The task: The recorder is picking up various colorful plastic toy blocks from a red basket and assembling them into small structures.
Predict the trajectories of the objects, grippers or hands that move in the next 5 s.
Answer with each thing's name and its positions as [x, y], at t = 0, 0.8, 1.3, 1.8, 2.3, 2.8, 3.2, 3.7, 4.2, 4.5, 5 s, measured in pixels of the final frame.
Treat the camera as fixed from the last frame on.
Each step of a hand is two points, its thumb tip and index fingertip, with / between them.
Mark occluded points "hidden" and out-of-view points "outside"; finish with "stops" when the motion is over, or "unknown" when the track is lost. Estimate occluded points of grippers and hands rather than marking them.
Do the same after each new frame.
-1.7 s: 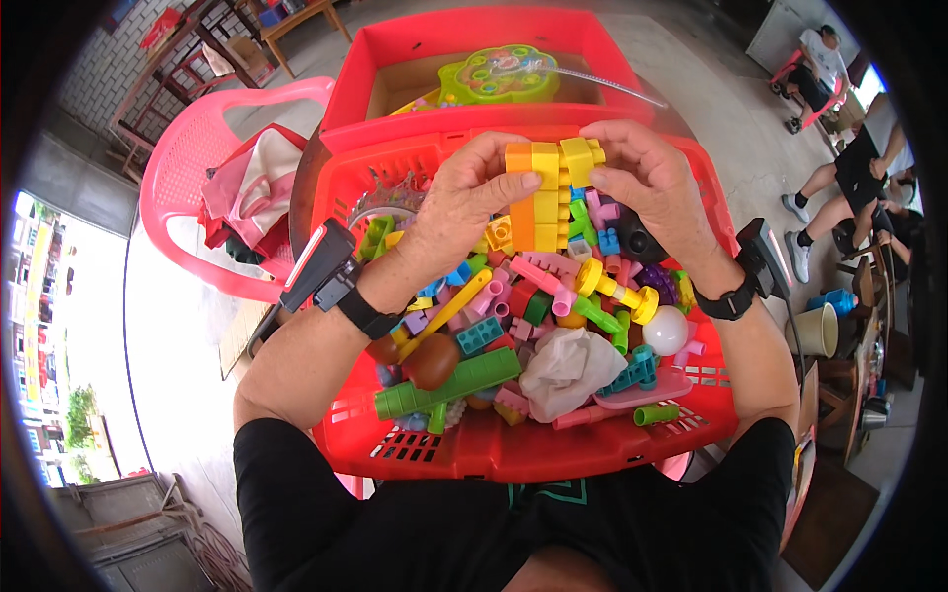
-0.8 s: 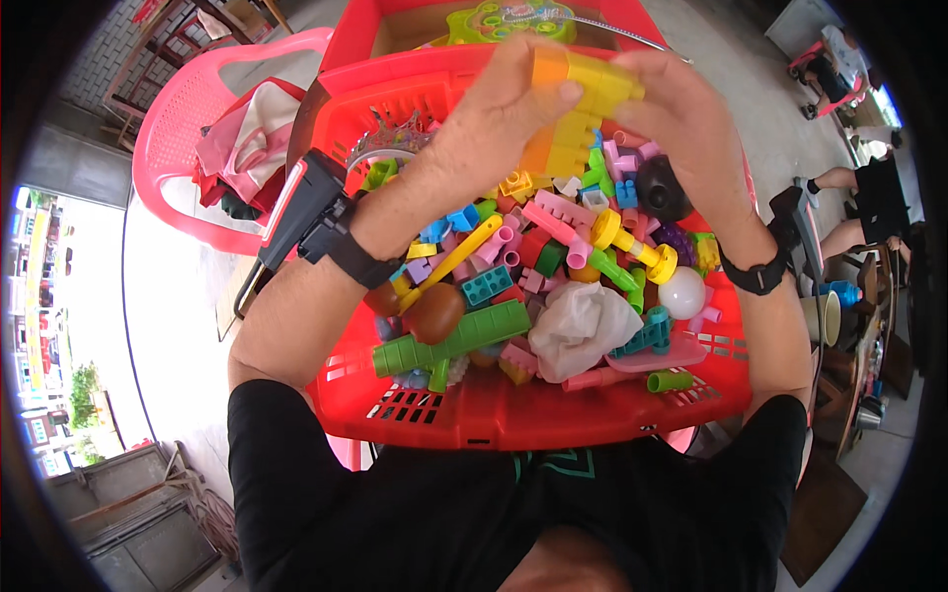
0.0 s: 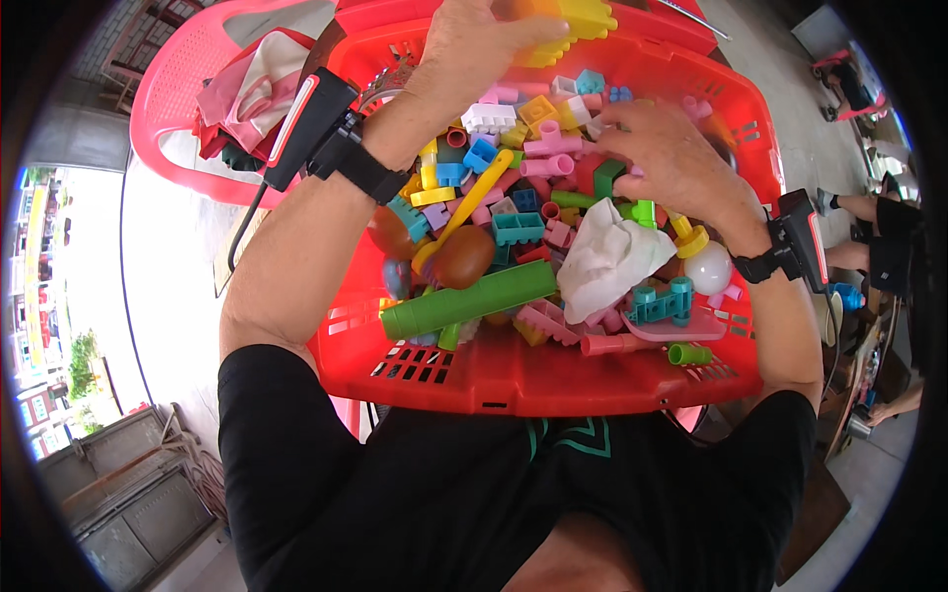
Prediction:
yellow and orange block stack: [560, 27] [557, 85] [557, 107] [557, 107] [557, 107] [556, 122] [552, 117] [427, 104] [421, 166] [421, 181] [429, 199]
dark green block: [609, 178] [609, 178] [617, 155] [599, 108] [564, 64] [501, 201] stops
red block: [588, 172] [588, 172] [612, 125] [627, 99] [656, 73] hidden hidden hidden hidden hidden hidden
left hand: [559, 26]/outside [545, 51]/[556, 8] [559, 48]/[561, 19] [612, 157]/[601, 98] [577, 94]/[571, 56] [572, 121]/[550, 88] [547, 150]/[557, 74] [406, 149]/[435, 43] [378, 220]/[436, 121] [407, 209]/[431, 115] [566, 121]/[571, 99]
right hand: [626, 179]/[606, 146] [617, 168]/[609, 143] [632, 158]/[616, 115] [609, 126]/[624, 92] [646, 87]/[640, 63] [667, 128]/[659, 112] [632, 117]/[619, 102] [631, 114]/[620, 98] [631, 126]/[619, 102] [637, 128]/[624, 101] [630, 122]/[624, 100]

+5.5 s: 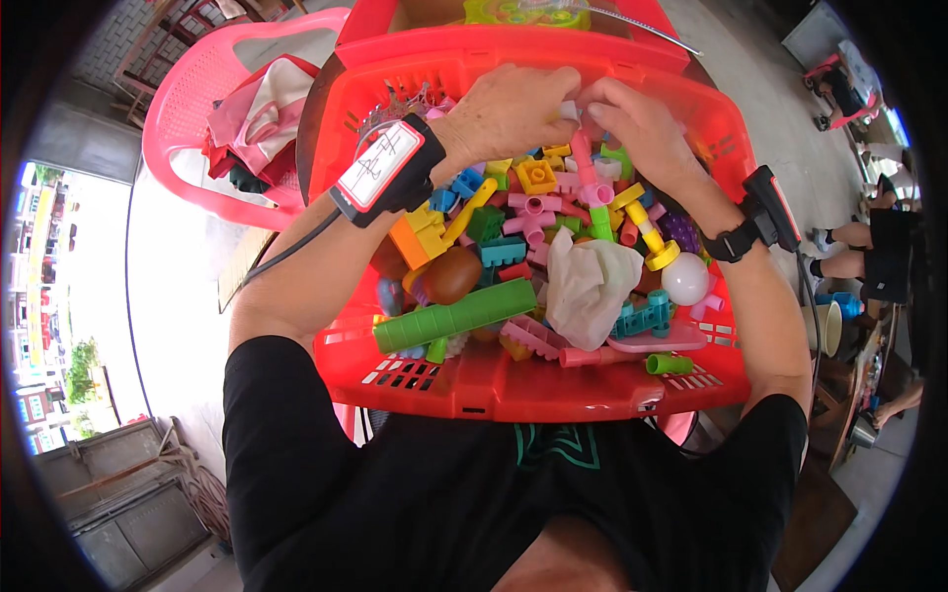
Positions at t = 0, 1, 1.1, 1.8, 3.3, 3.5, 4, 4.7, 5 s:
long light pink block: hidden hidden hidden hidden [575, 134] [576, 133] [585, 138] [586, 90] [551, 71]
left hand: [563, 125]/[555, 100] [555, 90]/[568, 83] [549, 90]/[561, 80] outside outside outside unknown
right hand: [592, 112]/[584, 109] [607, 155]/[595, 138] [611, 152]/[601, 135] [595, 191]/[582, 173] [600, 150]/[602, 128] [596, 150]/[597, 129] [609, 154]/[607, 129] [608, 107]/[587, 105] [585, 139]/[575, 117]

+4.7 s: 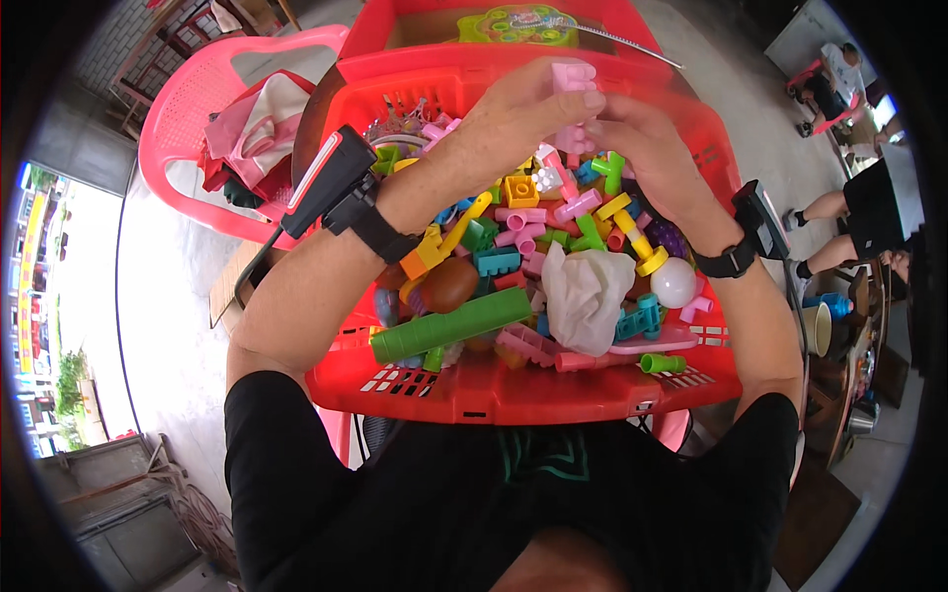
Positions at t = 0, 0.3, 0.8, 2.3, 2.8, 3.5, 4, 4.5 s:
long light pink block: [573, 104] [540, 87] [536, 91] [564, 115] [572, 126] [531, 65] [520, 62] [533, 68]
small white block: hidden hidden [585, 151] [599, 112] [604, 119] [541, 33] [527, 27] [532, 34]
left hand: [590, 95]/[593, 80] [558, 71]/[561, 66] [554, 87]/[551, 74] [572, 115]/[569, 106] [585, 129]/[579, 115] [515, 42]/[534, 38] [520, 50]/[533, 40] [524, 59]/[535, 53]
right hand: [594, 118]/[574, 118] [572, 151]/[562, 131] [584, 164]/[577, 143] [602, 118]/[601, 101] [602, 123]/[602, 110] [564, 182]/[562, 171] [577, 171]/[564, 150] [565, 183]/[550, 162]

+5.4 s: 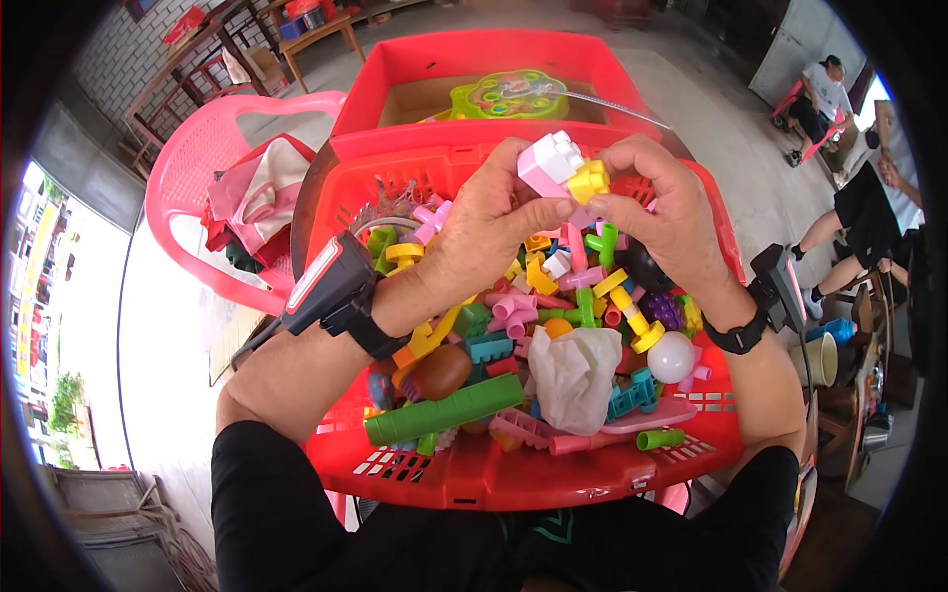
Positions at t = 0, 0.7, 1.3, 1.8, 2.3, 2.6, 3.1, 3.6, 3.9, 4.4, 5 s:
long light pink block: [542, 178] [544, 187] [546, 160] [558, 208] [542, 214] [538, 183] [563, 206] [494, 154] [490, 167] [473, 191] [468, 179]
small white block: [558, 154] [559, 168] [524, 110] [569, 241] [570, 235] [570, 183] [584, 173] [511, 114] [509, 122] [495, 148] [482, 138]
small yellow block: [588, 181] [583, 196] [559, 133] [606, 229] [605, 228] [603, 197] [594, 203] [524, 148] [518, 158] [494, 181] [483, 165]
left hand: [571, 202]/[560, 167] [566, 211]/[556, 168] [524, 145]/[553, 123] [576, 227]/[579, 188] [566, 232]/[576, 190] [569, 227]/[566, 170] [578, 222]/[567, 177] [512, 143]/[524, 117] [509, 123]/[538, 127] [488, 103]/[516, 154] [483, 108]/[501, 136]
right hand: [602, 195]/[603, 170] [589, 216]/[596, 188] [589, 203]/[586, 169] [602, 237]/[616, 204] [602, 246]/[623, 203] [593, 227]/[613, 187] [586, 220]/[586, 212] [607, 173]/[585, 168] [560, 253]/[551, 232] [558, 290]/[540, 274] [552, 278]/[529, 236]

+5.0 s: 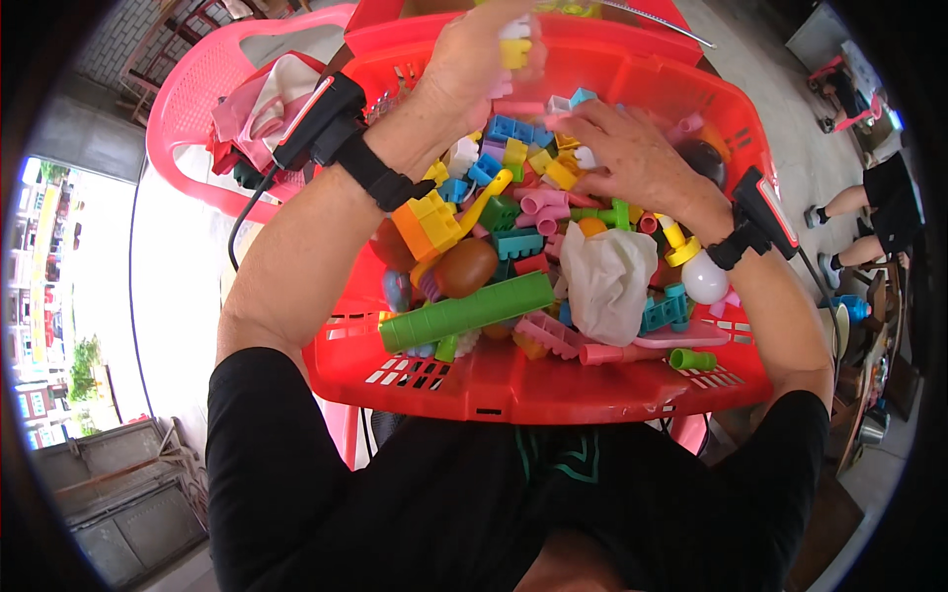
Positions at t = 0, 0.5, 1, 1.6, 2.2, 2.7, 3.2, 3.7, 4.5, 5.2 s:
long light pink block: [499, 67] [518, 51] [515, 53] [539, 47] [560, 60] [564, 65] [567, 73] [570, 75] [557, 59] [546, 45]
small yellow block: [515, 53] [539, 39] [535, 40] [550, 27] [575, 45] [577, 41] hidden hidden hidden [554, 24]
small yellow block: hidden hidden [593, 121] [612, 88] [565, 159] [561, 169] stops
long pink studded block: hidden hidden hidden hidden hidden hidden [560, 247] [559, 240] [565, 219] [565, 219]
crumpled white cloth: [607, 281] [607, 281] [607, 281] [607, 281] [607, 281] [607, 281] [607, 281] [607, 281] [624, 303] [614, 297]
left hand: outside/[536, 27] outside/[551, 16] [525, 13]/[546, 16] [536, 26]/[547, 20] [570, 51]/[563, 24] [569, 40]/[564, 4] [574, 48]/[569, 10] [573, 44]/[575, 8] [568, 43]/[558, 16] [530, 27]/[537, 16]
right hand: [584, 181]/[561, 135] [559, 197]/[549, 165] [596, 126]/[588, 110] [637, 75]/[614, 67] [589, 161]/[558, 141] [586, 193]/[561, 186] [589, 249]/[590, 239] [577, 249]/[580, 229] [635, 262]/[633, 251] [563, 294]/[569, 281]

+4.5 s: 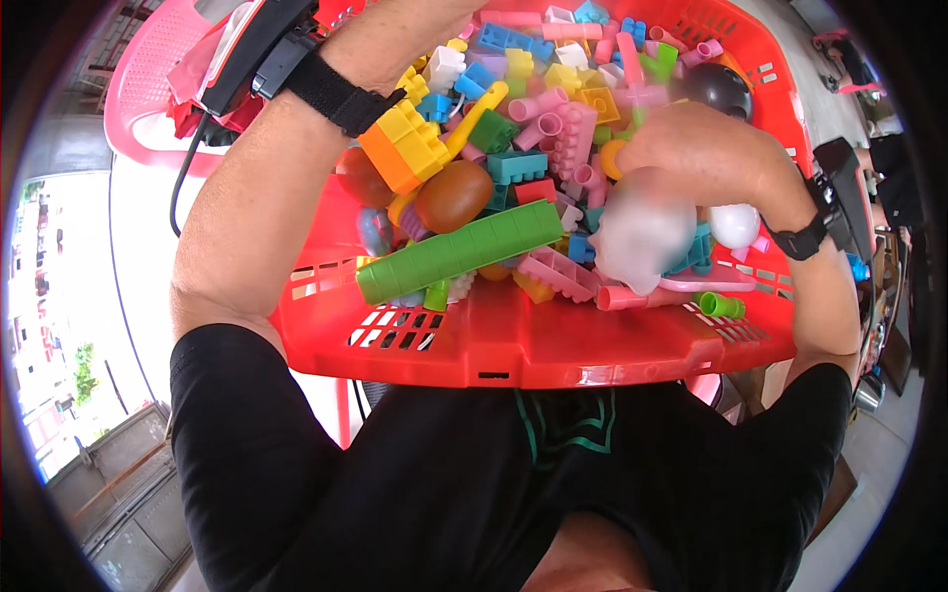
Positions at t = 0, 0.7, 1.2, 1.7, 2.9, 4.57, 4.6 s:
small white block: hidden hidden [628, 21] outside [576, 78] stops
small blue block: [634, 31] [634, 31] [634, 31] [634, 31] [633, 30] [634, 6] [633, 9]
left hand: outside outside outside outside outside [620, 8]/outside [615, 13]/outside
right hand: [654, 191]/[652, 177] [569, 225]/[577, 210] [638, 39]/[629, 18] outside [638, 37]/[620, 1] [644, 18]/[645, 2] [643, 21]/[645, 4]

